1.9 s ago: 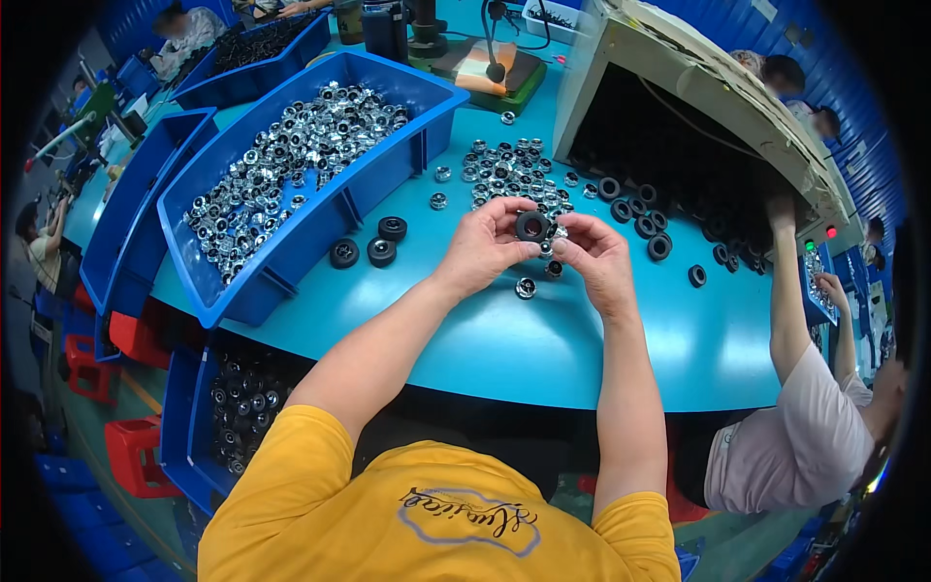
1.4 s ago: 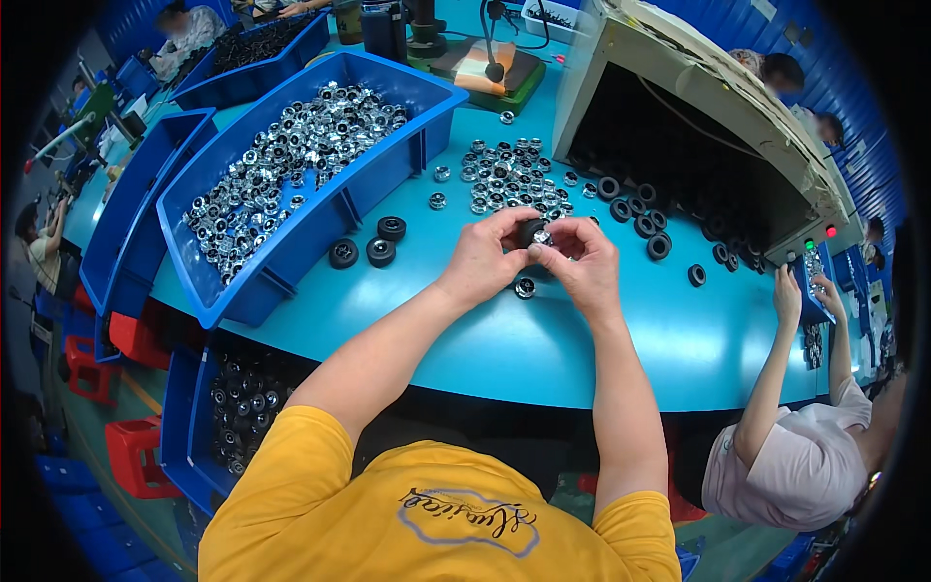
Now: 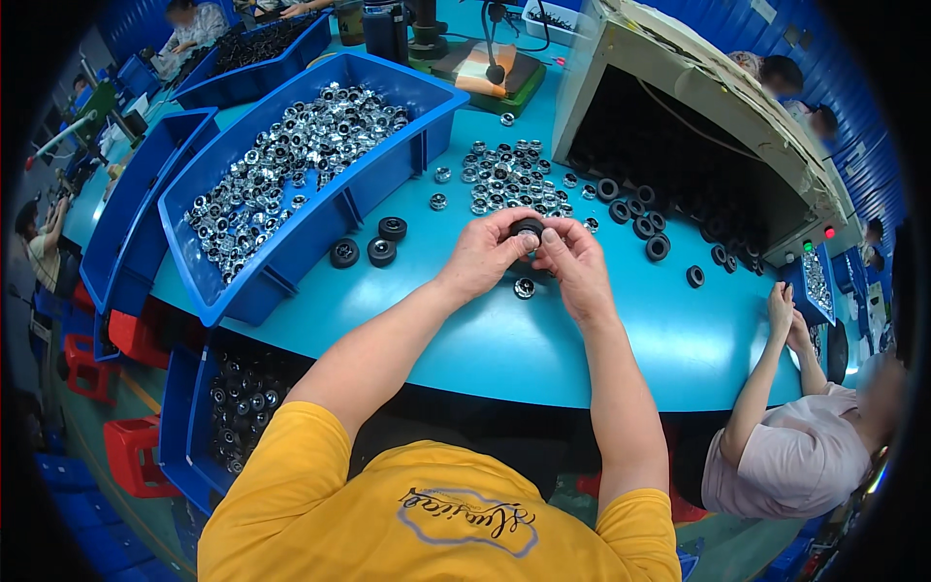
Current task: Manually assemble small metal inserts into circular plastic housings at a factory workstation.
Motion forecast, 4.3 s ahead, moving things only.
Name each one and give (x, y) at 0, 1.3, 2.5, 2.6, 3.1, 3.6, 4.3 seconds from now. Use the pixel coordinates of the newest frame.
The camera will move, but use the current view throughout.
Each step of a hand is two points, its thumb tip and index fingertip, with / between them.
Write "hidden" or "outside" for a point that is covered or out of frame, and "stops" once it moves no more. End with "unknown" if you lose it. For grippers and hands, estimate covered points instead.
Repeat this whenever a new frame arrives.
black rubber tire: (527, 230) (535, 241) (541, 242) (541, 244) (537, 243) (542, 246) (536, 232)
left hand: (536, 240)/(542, 221) (537, 268)/(553, 223) (540, 263)/(552, 221) (538, 265)/(551, 225) (541, 261)/(554, 224) (534, 264)/(547, 231) (544, 245)/(556, 222)

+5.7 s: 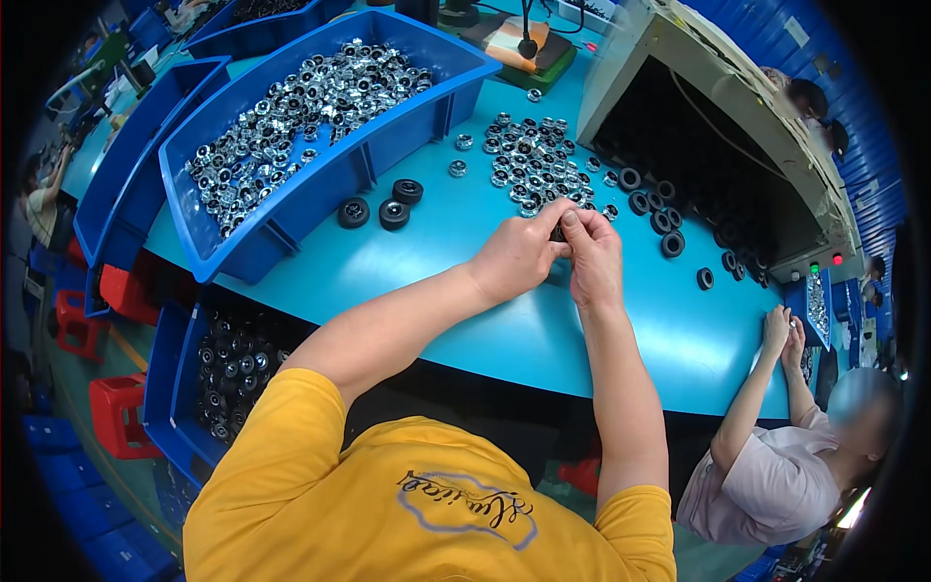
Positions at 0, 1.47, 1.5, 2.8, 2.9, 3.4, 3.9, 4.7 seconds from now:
black rubber tire: (561, 228) (557, 221) (557, 221) (557, 216) (557, 214) (556, 218) (554, 221) (559, 205)
left hand: (555, 244)/(573, 207) (555, 241)/(575, 203) (556, 242)/(574, 203) (557, 240)/(576, 198) (559, 239)/(575, 199) (552, 238)/(572, 202) (556, 236)/(577, 203) (558, 222)/(571, 189)
right hand: (566, 214)/(564, 213) (561, 220)/(563, 207) (560, 220)/(563, 207) (570, 215)/(566, 205) (569, 218)/(566, 203) (567, 222)/(565, 204) (566, 221)/(561, 203) (580, 212)/(576, 192)

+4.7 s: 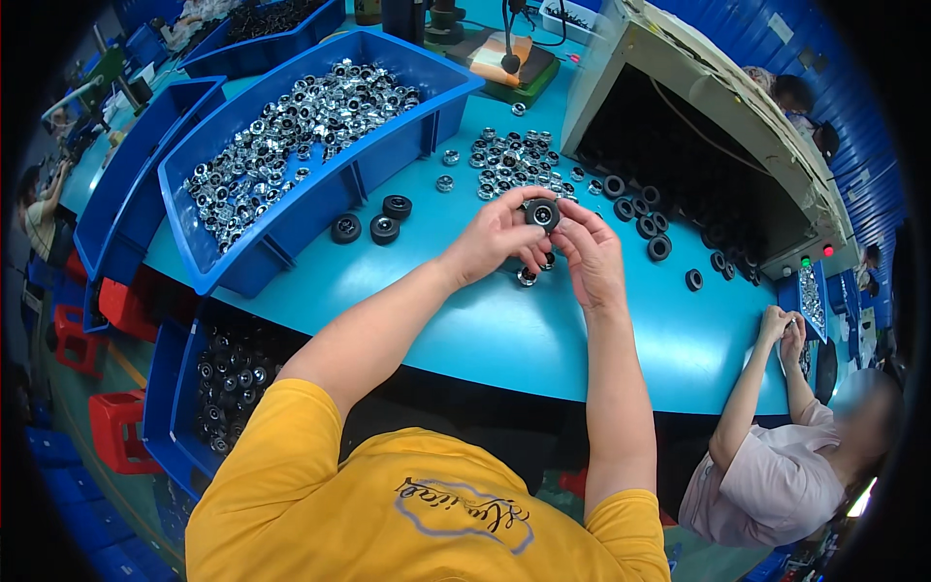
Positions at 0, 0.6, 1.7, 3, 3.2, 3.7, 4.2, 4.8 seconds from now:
black rubber tire: (541, 214) (542, 215) (546, 228) (426, 225) (410, 224) stops
chrome wheel hub insert: (541, 214) (542, 215) (546, 228) hidden hidden (411, 223) stops
black rubber tire: (694, 279) (694, 279) (694, 279) (694, 279) (692, 278) (590, 219) (549, 198) (548, 198)
left hand: (541, 230)/(552, 198) (535, 218)/(551, 201) (551, 259)/(557, 216) (429, 234)/(426, 209) (423, 230)/(421, 199) (573, 214)/(576, 220) (545, 202)/(549, 212) (545, 202)/(553, 206)
right hand: (562, 220)/(558, 201) (556, 223)/(555, 205) (569, 209)/(548, 237) (695, 269)/(698, 266) (693, 293)/(701, 285) (594, 234)/(598, 221) (548, 220)/(566, 187) (586, 230)/(599, 208)

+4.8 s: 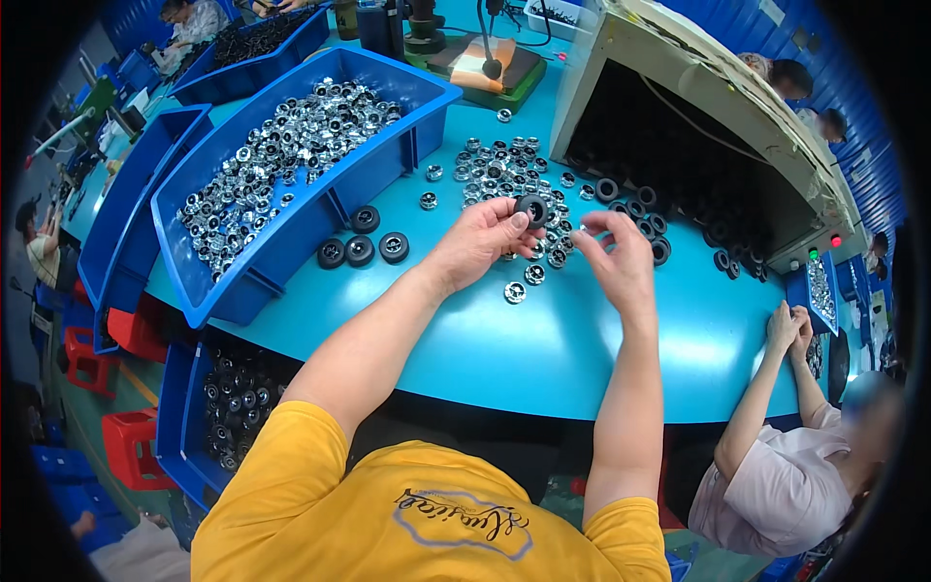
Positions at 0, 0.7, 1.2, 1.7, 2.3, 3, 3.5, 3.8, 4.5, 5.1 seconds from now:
black rubber tire: (531, 211) (537, 224) (536, 218) (540, 225) (539, 228) (528, 225) (536, 224) (533, 226) (535, 237) (545, 234)
chrome wheel hub insert: hidden (580, 237) (556, 231) (554, 232) (549, 232) (530, 231) (537, 228) (534, 231) (541, 238) (540, 240)
left hand: (527, 216)/(539, 218) (521, 215)/(543, 225) (518, 210)/(533, 212) (532, 223)/(545, 208) (537, 229)/(550, 214) (527, 220)/(539, 216) (538, 226)/(552, 217) (539, 235)/(546, 218) (543, 260)/(556, 219) (544, 259)/(550, 218)
right hand: (575, 240)/(588, 216) (576, 258)/(584, 235) (550, 247)/(558, 218) (543, 249)/(555, 222) (547, 243)/(558, 227) (531, 242)/(536, 216) (543, 235)/(549, 208) (535, 236)/(542, 209) (548, 229)/(541, 219) (544, 233)/(541, 227)

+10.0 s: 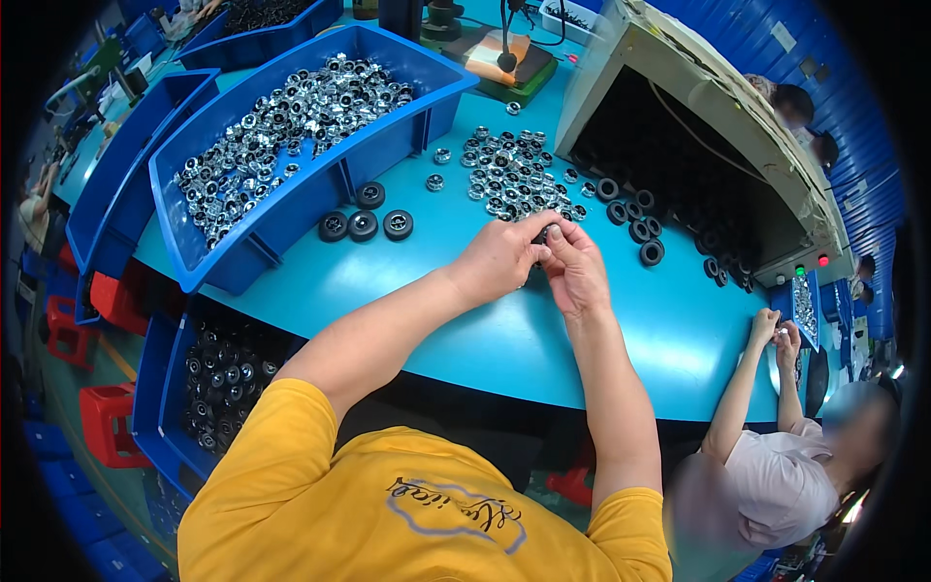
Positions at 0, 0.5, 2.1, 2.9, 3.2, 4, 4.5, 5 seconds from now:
black rubber tire: (547, 234) (543, 222) (557, 210) (550, 217) (545, 218) (548, 224) (540, 227) (546, 220)
left hand: (543, 252)/(565, 219) (554, 235)/(561, 210) (549, 227)/(560, 194) (549, 221)/(562, 201) (537, 210)/(555, 203) (546, 242)/(563, 209) (544, 251)/(557, 217) (548, 245)/(565, 210)
right hand: (552, 229)/(546, 219) (567, 216)/(553, 215) (565, 214)/(563, 200) (566, 217)/(559, 209) (560, 218)/(555, 212) (553, 222)/(559, 216) (544, 227)/(549, 219) (562, 221)/(554, 217)

